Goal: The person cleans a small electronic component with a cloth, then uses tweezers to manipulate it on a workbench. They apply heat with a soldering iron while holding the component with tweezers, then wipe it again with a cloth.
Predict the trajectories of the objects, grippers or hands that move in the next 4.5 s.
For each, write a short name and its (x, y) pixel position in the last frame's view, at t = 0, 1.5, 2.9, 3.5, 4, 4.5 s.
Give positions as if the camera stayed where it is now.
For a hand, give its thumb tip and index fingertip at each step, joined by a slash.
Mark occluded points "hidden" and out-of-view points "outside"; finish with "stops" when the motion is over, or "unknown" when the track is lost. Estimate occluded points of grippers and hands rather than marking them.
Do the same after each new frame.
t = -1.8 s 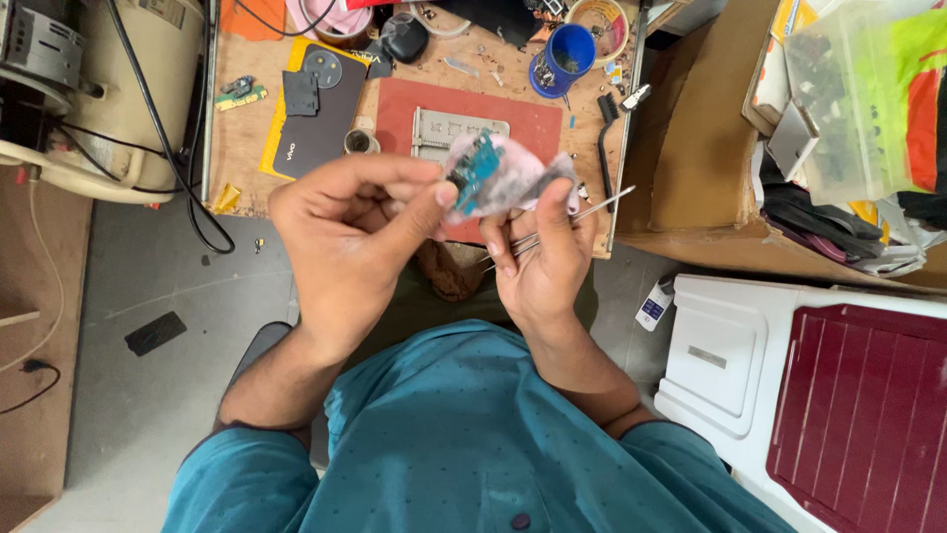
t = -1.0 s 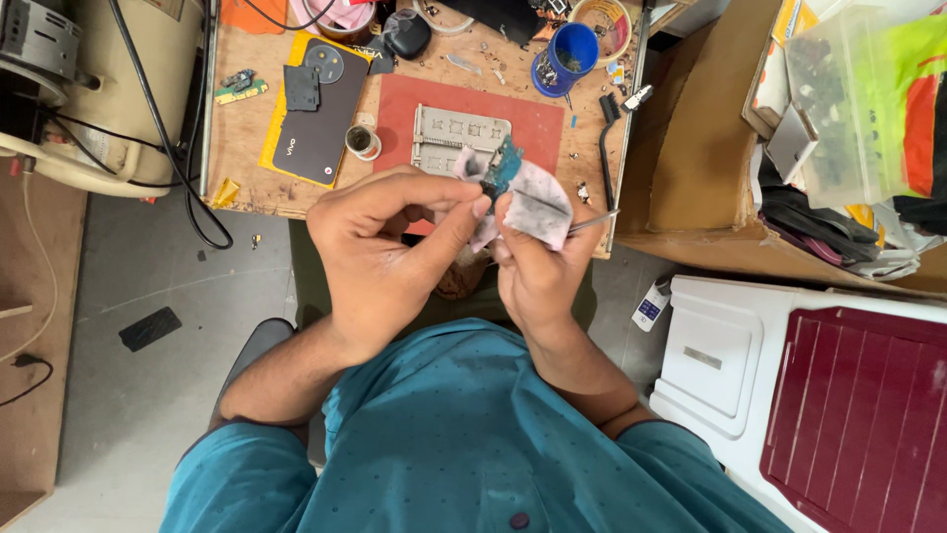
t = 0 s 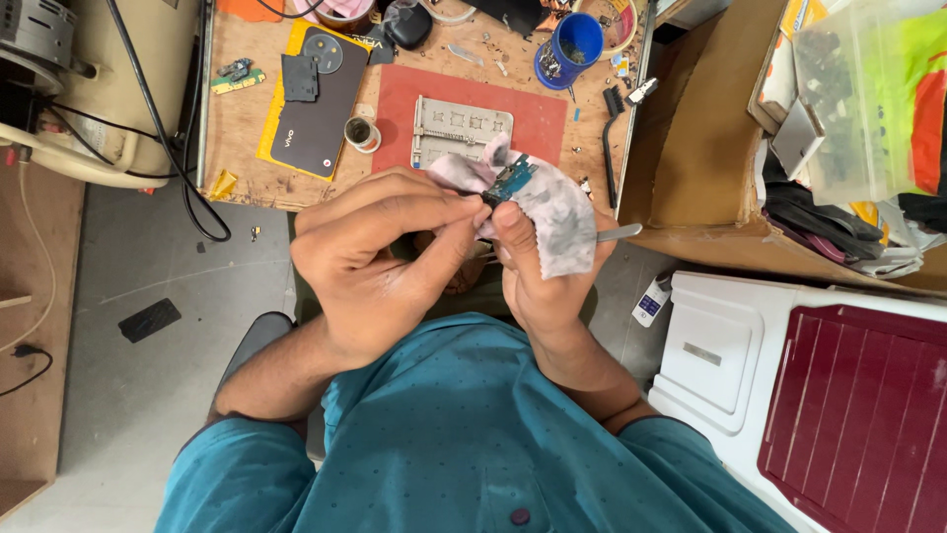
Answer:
small teal circuit board: (507, 182) (481, 158) (457, 138) (483, 113) (478, 136) (454, 138)
stained pale pink cloth: (545, 210) (526, 208) (591, 135) (595, 95) stops
metal tweezers: (601, 237) (584, 246) hidden (573, 313) (515, 140) (507, 137)
left hand: (464, 214)/(465, 197) (441, 194)/(437, 174) (428, 147)/(427, 135) (442, 117)/(444, 105) (458, 145)/(454, 140) (442, 149)/(438, 145)
right hand: (506, 206)/(522, 187) (508, 238)/(499, 185) (589, 147)/(592, 128) (770, 417)/(706, 448) (523, 132)/(530, 123) (570, 95)/(551, 91)

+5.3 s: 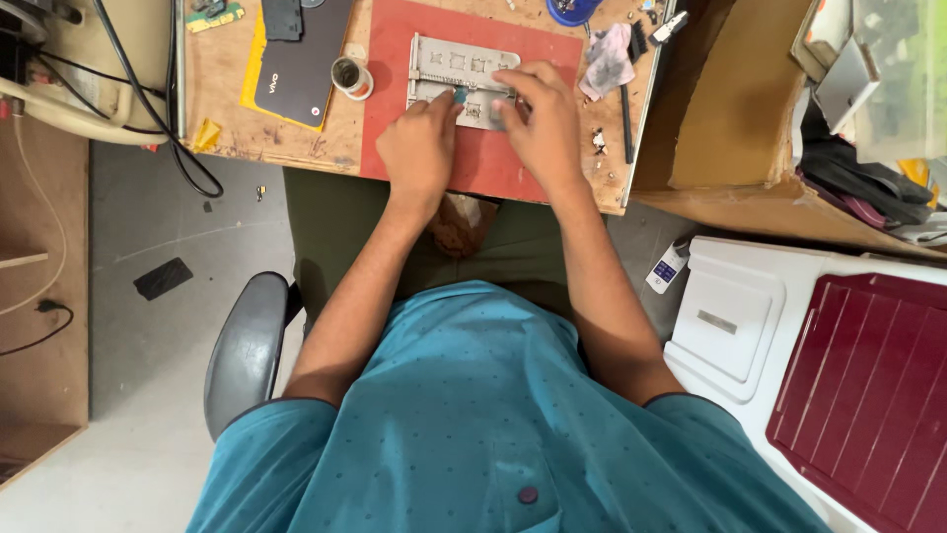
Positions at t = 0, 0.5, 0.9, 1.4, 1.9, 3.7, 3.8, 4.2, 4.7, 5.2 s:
metal tweezers: (503, 95) (499, 97) (499, 97) (498, 97) (500, 103) (691, 35) (684, 60) (544, 228) (505, 252) (500, 243)
blue plastic jar: (573, 9) (573, 9) (573, 9) (573, 9) (573, 9) hidden (572, 0) (428, 136) (381, 161) (380, 152)
left hand: (453, 108)/(452, 94) (443, 120)/(447, 106) (454, 112)/(444, 112) (460, 101)/(447, 107) (457, 117)/(442, 114) unknown
right hand: (499, 106)/(498, 78) (494, 101)/(482, 78) (488, 102)/(482, 79) (487, 102)/(482, 81) (486, 108)/(482, 90) (658, 6)/(653, 2) (650, 24)/(654, 12) (508, 207)/(510, 195) (462, 221)/(466, 219) (458, 217)/(457, 211)

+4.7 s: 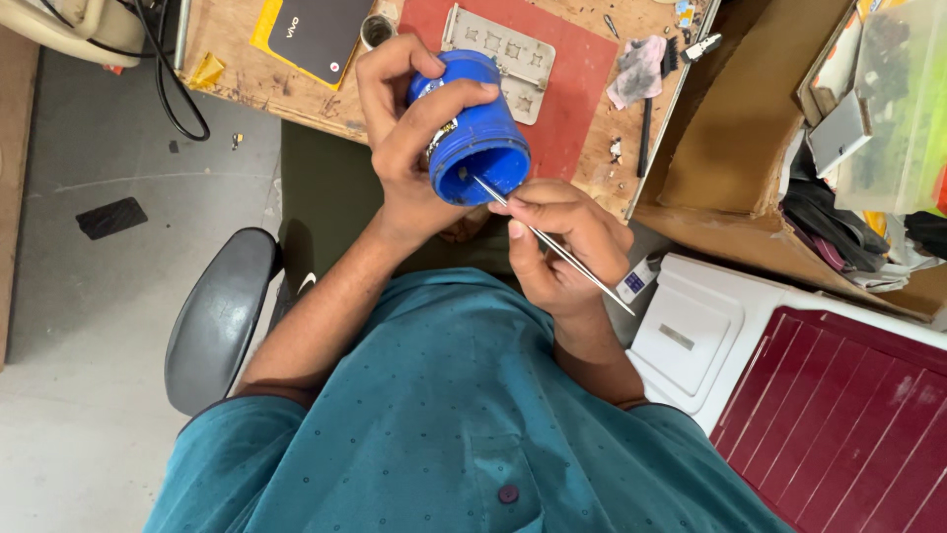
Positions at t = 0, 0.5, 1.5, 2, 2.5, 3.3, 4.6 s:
metal tweezers: (553, 244) (546, 234) (563, 203) (598, 152) (553, 139) (547, 148) (539, 142)
left hand: (532, 167)/(487, 92) (528, 156)/(485, 92) (528, 145)/(498, 77) unknown
right hand: (513, 207)/(518, 205) (505, 202)/(506, 196) (540, 202)/(534, 190) (593, 142)/(581, 138) (536, 123)/(537, 117) (526, 128)/(533, 116) (516, 121)/(518, 109)

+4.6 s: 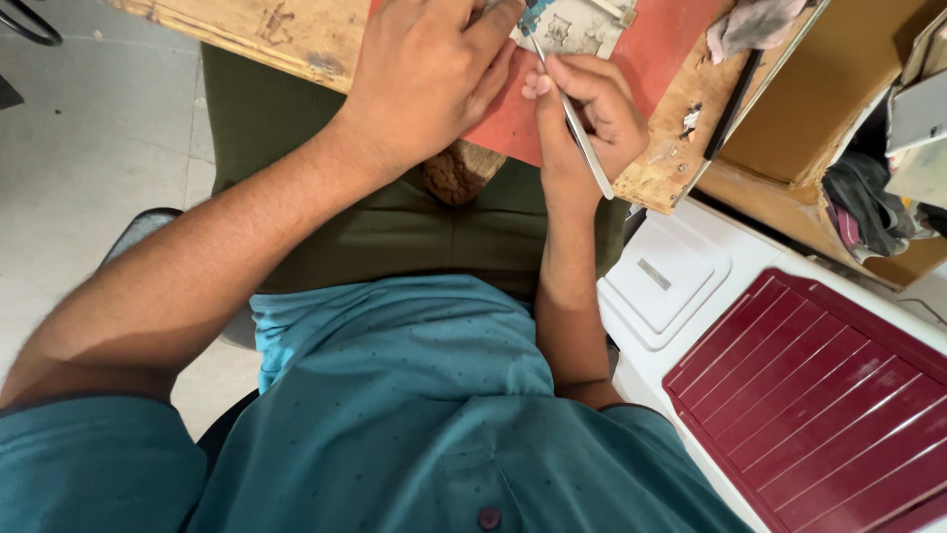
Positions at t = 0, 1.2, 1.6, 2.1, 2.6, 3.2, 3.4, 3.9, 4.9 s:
metal tweezers: (571, 116) (561, 123) (553, 128) (555, 122) (543, 122) (545, 123) (545, 124) (575, 114) (574, 110)
right hand: (544, 72)/(553, 58) (536, 75)/(544, 64) (530, 81)/(536, 70) (536, 76)/(543, 64) (529, 81)/(529, 66) (529, 85)/(527, 70) (530, 85)/(531, 71) (544, 71)/(556, 63) (547, 68)/(558, 53)

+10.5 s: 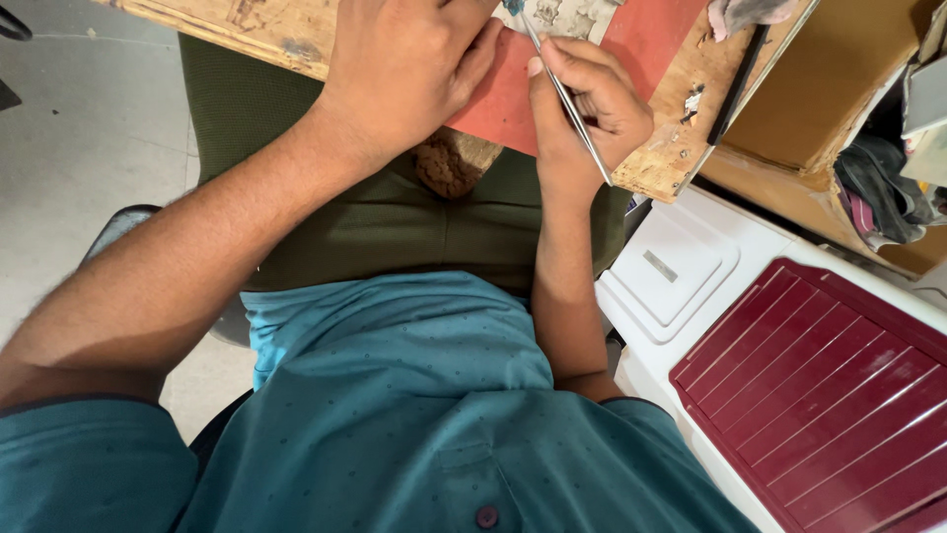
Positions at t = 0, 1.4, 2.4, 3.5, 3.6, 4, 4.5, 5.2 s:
small teal circuit board: (512, 6) outside outside outside outside outside outside outside
left hand: (480, 33)/(482, 5) (483, 31)/(482, 5) (482, 30)/outside (483, 27)/outside (483, 27)/outside (485, 26)/outside (485, 30)/outside (491, 32)/outside

